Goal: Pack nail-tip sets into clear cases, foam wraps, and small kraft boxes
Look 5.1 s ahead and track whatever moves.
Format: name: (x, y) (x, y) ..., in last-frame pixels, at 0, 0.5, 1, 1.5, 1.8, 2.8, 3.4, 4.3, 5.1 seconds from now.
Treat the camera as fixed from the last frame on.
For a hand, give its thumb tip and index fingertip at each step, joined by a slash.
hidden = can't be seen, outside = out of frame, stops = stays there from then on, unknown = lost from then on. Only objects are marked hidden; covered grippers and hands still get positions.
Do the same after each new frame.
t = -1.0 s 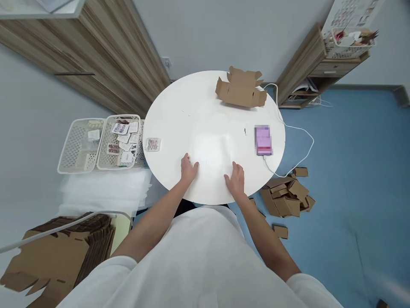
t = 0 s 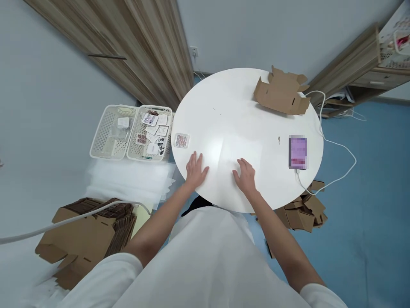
white foam wrap sheet: (222, 163) (222, 163) (222, 163) (222, 163) (222, 163) (231, 163) (232, 168) (232, 168) (234, 172)
clear case of nail tips: (182, 140) (182, 139) (201, 148) (240, 176) (244, 181) (244, 181) (242, 185) hidden hidden
left hand: (208, 167)/(202, 154) (183, 147)/(177, 139) (196, 156)/(198, 148) (232, 178)/(236, 173) (230, 191)/(231, 182) (225, 181)/(222, 175) (229, 187)/(234, 181) (237, 185)/(235, 184) (230, 181)/(234, 173)
right hand: (235, 171)/(237, 160) (190, 151)/(191, 140) (212, 160)/(212, 149) (249, 186)/(244, 175) (244, 196)/(243, 187) (253, 184)/(252, 185) (243, 189)/(241, 183) (244, 186)/(244, 184) (257, 182)/(260, 173)

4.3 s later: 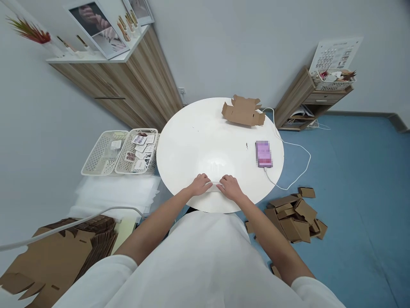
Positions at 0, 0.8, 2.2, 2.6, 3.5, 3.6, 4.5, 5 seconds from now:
white foam wrap sheet: (215, 178) (218, 182) (211, 181) stops
left hand: (212, 186)/(211, 186) (206, 184)/(209, 176) (201, 189)/(190, 181) (195, 187)/(196, 185) (202, 188)/(205, 180) (202, 188)/(206, 180) (199, 187)/(201, 186) (201, 180)/(198, 173)
right hand: (218, 186)/(220, 185) (230, 182)/(233, 175) (214, 191)/(216, 179) (209, 191)/(209, 179) (209, 185)/(211, 178) (207, 190)/(209, 178) (204, 184)/(207, 188) (210, 187)/(216, 177)

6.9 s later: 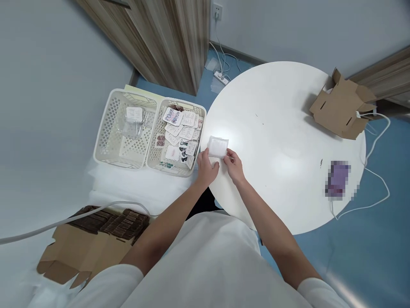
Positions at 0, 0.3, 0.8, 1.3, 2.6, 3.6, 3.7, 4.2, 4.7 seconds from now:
small kraft folding box: (82, 252) (82, 252) (82, 252) (82, 252) (92, 261) (85, 271) (97, 272) (130, 253) (219, 223)
left hand: (217, 164)/(209, 149) (218, 168)/(208, 152) (226, 197)/(220, 185) (208, 234)/(204, 223) (125, 273)/(130, 261) outside/(111, 297) outside/(120, 299) (140, 292)/(142, 285) (175, 260)/(175, 235)
right hand: (226, 156)/(226, 149) (229, 162)/(230, 153) (254, 196)/(249, 187) (226, 219)/(221, 209) (124, 240)/(120, 234) (120, 248)/(125, 241) (112, 248)/(121, 241) (149, 233)/(149, 224) (246, 220)/(244, 205)

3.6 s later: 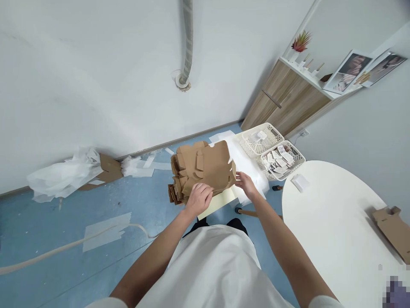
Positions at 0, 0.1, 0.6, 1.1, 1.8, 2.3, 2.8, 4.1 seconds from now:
small kraft folding box: (213, 168) (219, 174) (234, 182) (302, 211) (335, 248) (334, 246) (330, 248) (318, 239)
left hand: (211, 194)/(215, 192) (215, 199)/(218, 199) (227, 208)/(230, 205) (276, 204)/(269, 196) (308, 238)/(300, 228) (299, 240)/(303, 222) (302, 238)/(305, 247) (313, 252)/(330, 240)
right hand: (239, 174)/(232, 175) (243, 168)/(235, 172) (251, 183)/(249, 180) (326, 226)/(322, 220) (374, 278)/(366, 271) (355, 271)/(356, 269) (360, 274)/(358, 273) (326, 270)/(340, 253)

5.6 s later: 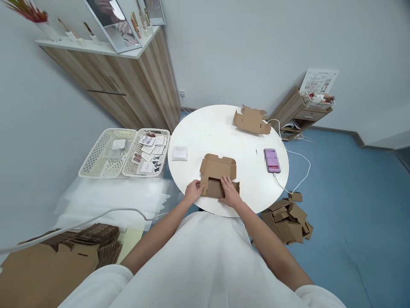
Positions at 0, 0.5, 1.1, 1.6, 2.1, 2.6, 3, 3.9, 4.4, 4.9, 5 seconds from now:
small kraft folding box: (217, 176) (217, 178) (217, 176) (219, 175) (220, 177) (222, 178) (224, 180) (228, 180) (235, 171) (236, 166) (236, 166)
left hand: (203, 187)/(202, 185) (200, 190)/(201, 186) (208, 201)/(207, 174) (209, 201)/(209, 174) (212, 202)/(211, 174) (214, 203)/(213, 176) (217, 207)/(215, 179) (211, 195)/(209, 185) (220, 189)/(218, 180) (217, 194)/(209, 183) (208, 192)/(201, 183)
right hand: (219, 202)/(221, 178) (218, 204)/(220, 179) (219, 202)/(220, 178) (236, 193)/(244, 183) (236, 195)/(236, 186) (233, 192)/(235, 189) (237, 198)/(239, 198) (239, 197)/(241, 195) (246, 188)/(246, 188) (248, 192)/(250, 189) (246, 194)/(247, 190)

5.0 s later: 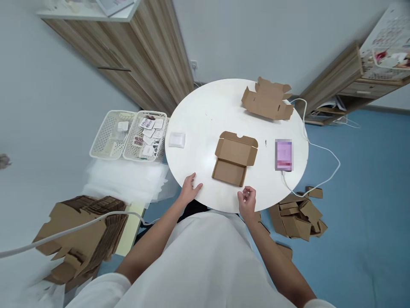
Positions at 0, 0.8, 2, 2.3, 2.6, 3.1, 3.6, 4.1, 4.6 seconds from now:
white foam wrap sheet: (177, 139) (178, 140) (227, 171) (227, 171) (227, 171) (227, 171) hidden hidden hidden
small kraft folding box: (234, 159) (234, 159) (234, 159) (234, 159) (233, 159) (226, 168) (227, 169) (227, 173) (226, 174)
left hand: (200, 183)/(195, 173) (175, 146)/(170, 140) (223, 179)/(223, 174) (216, 160)/(212, 154) (219, 153)/(218, 146) (208, 168)/(215, 156) (210, 162)/(213, 161) (214, 177)/(210, 167) (215, 185)/(215, 171)
right hand: (239, 192)/(242, 188) (179, 145)/(183, 141) (232, 179)/(230, 175) (250, 168)/(253, 163) (250, 156)/(248, 152) (245, 171)/(242, 162) (248, 172)/(245, 169) (242, 184)/(245, 176) (240, 188)/(241, 176)

